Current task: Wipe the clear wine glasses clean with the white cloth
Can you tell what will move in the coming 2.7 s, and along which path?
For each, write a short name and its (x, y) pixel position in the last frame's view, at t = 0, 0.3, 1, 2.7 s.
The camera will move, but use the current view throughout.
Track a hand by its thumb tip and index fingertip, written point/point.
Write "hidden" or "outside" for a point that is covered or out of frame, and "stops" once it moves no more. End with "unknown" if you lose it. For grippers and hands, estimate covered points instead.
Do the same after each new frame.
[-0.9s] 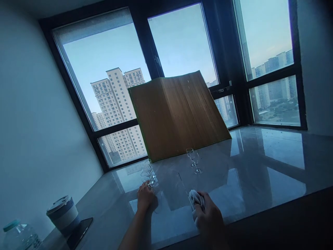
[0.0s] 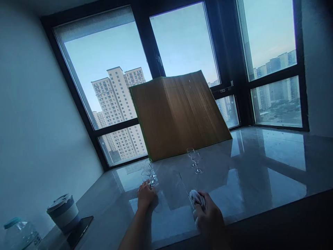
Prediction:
left hand: (152, 187)/(150, 182) (152, 187)/(150, 182) (144, 184)/(144, 182) (196, 167)/(196, 167)

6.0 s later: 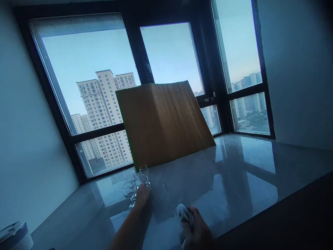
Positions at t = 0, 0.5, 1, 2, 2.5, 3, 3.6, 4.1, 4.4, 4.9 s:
white cloth: (185, 216) (185, 216) (187, 217) (174, 184) (170, 172) (168, 171) (166, 176) (169, 180) stops
clear wine glass: (130, 192) (130, 192) (129, 191) (164, 176) (166, 178) (163, 178) (163, 180) (165, 182) stops
left hand: (148, 189)/(149, 186) (145, 202)/(145, 196) (133, 192)/(126, 192) (163, 180)/(162, 176) (164, 181)/(163, 176) (162, 183)/(161, 177) (161, 184)/(163, 177) (163, 185)/(166, 181) stops
right hand: (186, 218)/(184, 210) (186, 218)/(184, 210) (188, 217)/(190, 203) unknown

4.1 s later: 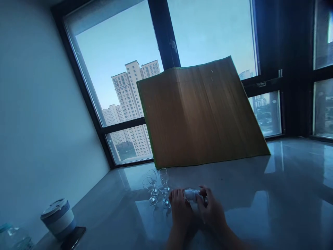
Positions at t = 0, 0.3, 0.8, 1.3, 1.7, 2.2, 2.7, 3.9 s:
left hand: (185, 198)/(188, 194) (187, 197)/(187, 193) (185, 197)/(187, 190) (185, 198)/(188, 189) (185, 197)/(186, 188) (180, 195)/(181, 185) (191, 196)/(189, 188) (196, 200)/(191, 196)
right hand: (199, 195)/(199, 188) (197, 196)/(197, 187) (196, 191)/(194, 184) (200, 193)/(196, 186) (198, 193)/(196, 184) (194, 199)/(190, 180) (195, 195)/(192, 172) (193, 188)/(191, 180)

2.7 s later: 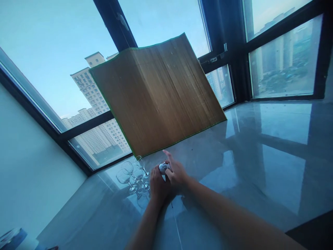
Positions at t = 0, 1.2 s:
left hand: (166, 173)/(164, 167) (171, 175)/(166, 173)
right hand: (167, 171)/(163, 152) (165, 166)/(164, 159)

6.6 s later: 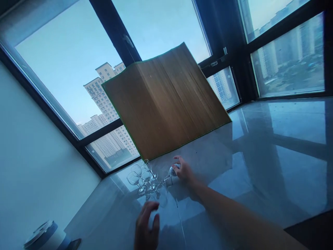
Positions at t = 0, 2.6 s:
white cloth: (174, 169) (181, 157)
clear wine glass: (168, 177) (173, 163)
left hand: (159, 205)/(163, 197) (170, 170)/(172, 171)
right hand: (174, 164)/(174, 158) (180, 155)/(184, 151)

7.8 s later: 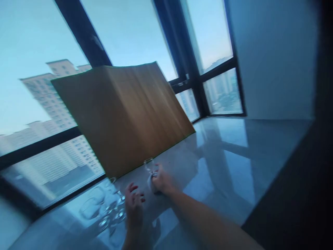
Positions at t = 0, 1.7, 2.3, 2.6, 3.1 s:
white cloth: (153, 182) (162, 164) (143, 182) (140, 184) (140, 184)
clear wine glass: (113, 208) (107, 211) (134, 191) stops
left hand: (138, 190)/(134, 184) (114, 207)/(107, 207) (130, 201)/(131, 187) (129, 202)/(129, 188) (126, 202)/(128, 188)
right hand: (155, 177)/(156, 165) (164, 160)/(168, 154) (141, 182)/(142, 168) (143, 193)/(140, 169) (142, 184)/(140, 169)

